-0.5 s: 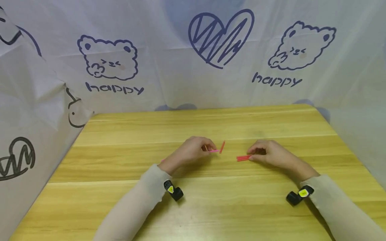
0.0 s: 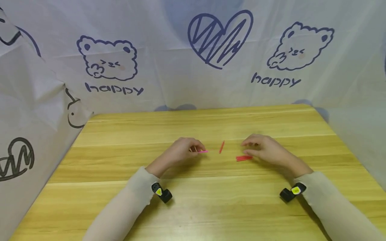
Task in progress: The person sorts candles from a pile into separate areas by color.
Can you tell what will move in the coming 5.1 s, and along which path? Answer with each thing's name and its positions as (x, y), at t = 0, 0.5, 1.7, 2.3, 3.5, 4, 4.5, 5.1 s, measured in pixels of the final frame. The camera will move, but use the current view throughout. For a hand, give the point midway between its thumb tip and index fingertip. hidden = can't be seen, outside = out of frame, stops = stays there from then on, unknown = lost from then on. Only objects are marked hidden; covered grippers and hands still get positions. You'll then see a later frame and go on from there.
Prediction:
pink candle: (201, 152) (191, 153) (177, 155) (173, 156) (172, 160) stops
left hand: (200, 151) (191, 151) (179, 153) (174, 154) (175, 159) stops
right hand: (238, 147) (228, 144) (219, 146) (218, 147) (219, 148) stops

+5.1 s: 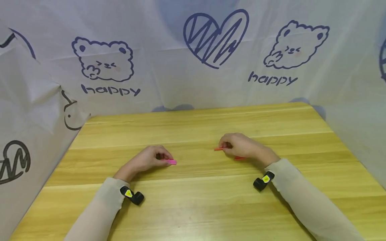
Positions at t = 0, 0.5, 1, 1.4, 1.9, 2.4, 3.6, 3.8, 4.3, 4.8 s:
red candle: (221, 149) (223, 149) (229, 147) (232, 148) (236, 149) (238, 150) (242, 154) stops
right hand: (219, 148) (220, 147) (226, 147) (229, 147) (233, 147) (235, 148) (239, 150) (239, 150) (238, 151) (238, 155)

